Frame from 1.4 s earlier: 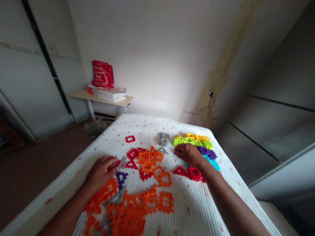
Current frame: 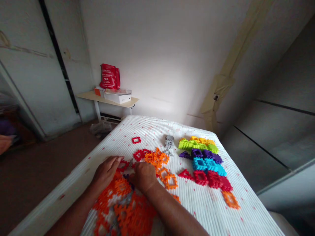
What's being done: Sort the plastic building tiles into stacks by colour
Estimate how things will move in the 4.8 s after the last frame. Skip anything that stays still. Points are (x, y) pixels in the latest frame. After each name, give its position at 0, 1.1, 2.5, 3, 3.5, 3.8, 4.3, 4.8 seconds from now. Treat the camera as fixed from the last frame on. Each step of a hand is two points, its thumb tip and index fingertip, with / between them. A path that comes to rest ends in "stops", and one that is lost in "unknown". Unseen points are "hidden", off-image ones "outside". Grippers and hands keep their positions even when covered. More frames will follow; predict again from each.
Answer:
purple triangle tile: (127, 177) (136, 170) (145, 170) (174, 153) (184, 152) (185, 153) (187, 153) hidden
left hand: (119, 159)/(123, 159) (124, 161)/(126, 161) (138, 172)/(139, 172) (168, 156)/(167, 158) (182, 153)/(179, 156) (182, 153)/(179, 156) (184, 156)/(184, 148) (188, 159)/(187, 153)
right hand: (132, 175)/(136, 171) (139, 169)/(136, 168) (148, 165)/(145, 163) (195, 205)/(188, 207) (194, 202)/(189, 204) stops

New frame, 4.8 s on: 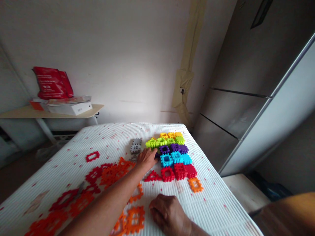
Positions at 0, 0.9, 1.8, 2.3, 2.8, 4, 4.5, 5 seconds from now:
orange square tile: (135, 219) (135, 219) (135, 219) (138, 209) (137, 208) (194, 184) stops
left hand: (156, 159)/(156, 152) (155, 160)/(157, 150) (32, 211)/(47, 196) outside outside unknown
right hand: (154, 209)/(150, 213) (154, 210)/(151, 215) (141, 235)/(145, 223) (141, 225)/(147, 217) (139, 224)/(140, 218) (194, 193)/(196, 184) (199, 193)/(199, 187) (196, 189)/(199, 181)

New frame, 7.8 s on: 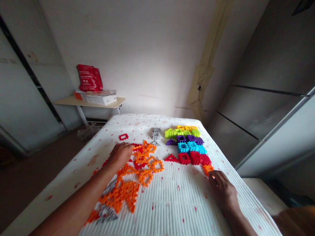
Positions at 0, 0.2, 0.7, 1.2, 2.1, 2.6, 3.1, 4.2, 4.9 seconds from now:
orange square tile: (136, 148) (137, 149) (173, 176) (181, 177) (210, 168) stops
orange square tile: hidden hidden hidden hidden (142, 156) (144, 158) (144, 157) (166, 169) (175, 180)
left hand: (132, 150)/(137, 151) (135, 150)/(138, 146) (169, 176)/(169, 170) (172, 179)/(170, 173) (171, 181)/(170, 178) (143, 163)/(148, 159) (134, 160)/(143, 152) (163, 176)/(164, 161) (162, 184)/(169, 181)
right hand: (211, 177)/(208, 178) (211, 176)/(207, 177) (173, 190)/(176, 171) (185, 186)/(184, 172) (210, 174)/(213, 172) (211, 171)/(213, 166) (211, 171)/(211, 168) (178, 176)/(173, 170) (178, 181)/(176, 171)

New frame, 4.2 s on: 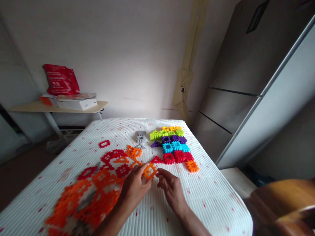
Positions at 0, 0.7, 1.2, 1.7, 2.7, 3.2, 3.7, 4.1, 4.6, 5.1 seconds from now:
orange square tile: (150, 172) (159, 181) (162, 179) (193, 165) stops
red square tile with cross: (123, 170) (123, 170) (123, 170) (123, 170) (123, 170) (125, 168) (129, 165) (158, 173) (179, 156) (180, 156)
left hand: (147, 179)/(148, 164) (147, 188)/(155, 184) (147, 186)/(154, 183) (147, 185)/(153, 184) (140, 179)/(147, 177) (122, 172)/(124, 161) (128, 165)/(127, 166) (155, 173)/(152, 175) (155, 173)/(154, 174) (157, 178)/(157, 181)
right hand: (161, 177)/(157, 172) (163, 182)/(160, 172) (165, 184)/(164, 177) (195, 167)/(195, 163) (193, 166)/(196, 160) (193, 166)/(194, 162) (196, 165)/(195, 163) (163, 184)/(166, 169) (179, 162)/(180, 159) (182, 157)/(183, 159)

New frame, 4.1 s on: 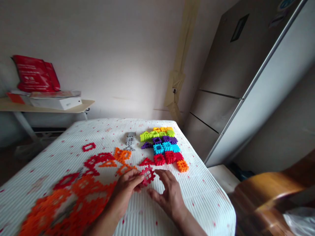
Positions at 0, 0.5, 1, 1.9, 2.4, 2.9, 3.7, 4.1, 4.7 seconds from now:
red square tile with cross: (147, 176) (169, 157) (170, 157) (169, 156) (169, 156) (169, 156) (169, 156) (169, 156) hidden
red square tile with cross: (92, 162) (92, 162) (92, 162) (92, 162) (93, 159) (89, 164) (147, 181) (149, 173) (170, 155)
left hand: (144, 176)/(141, 179) (144, 177)/(143, 178) (146, 182)/(146, 184) (109, 165)/(116, 164) (97, 159)/(96, 156) (89, 161)/(88, 160) (138, 183)/(144, 182) (136, 185)/(143, 179) (136, 185)/(142, 182)
right hand: (151, 187)/(155, 172) (169, 163)/(170, 160) (172, 158)/(174, 160) (155, 175)/(154, 177) (147, 183)/(148, 187) (148, 183)/(149, 187) (145, 186)/(148, 181) (153, 179)/(154, 174) (172, 157)/(173, 158)

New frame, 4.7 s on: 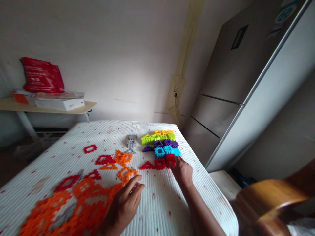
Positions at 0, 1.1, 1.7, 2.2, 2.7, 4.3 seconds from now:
red square frame tile: (68, 183) (68, 183) (68, 183) (80, 176) (93, 169) (136, 179)
left hand: (137, 189)/(144, 186) (137, 189)/(144, 189) (123, 182)/(133, 179) unknown
right hand: (173, 161)/(175, 162) (148, 189)/(151, 193) (149, 187)/(151, 191) (146, 189)/(152, 191) (149, 186)/(152, 191) (139, 189)/(141, 177)

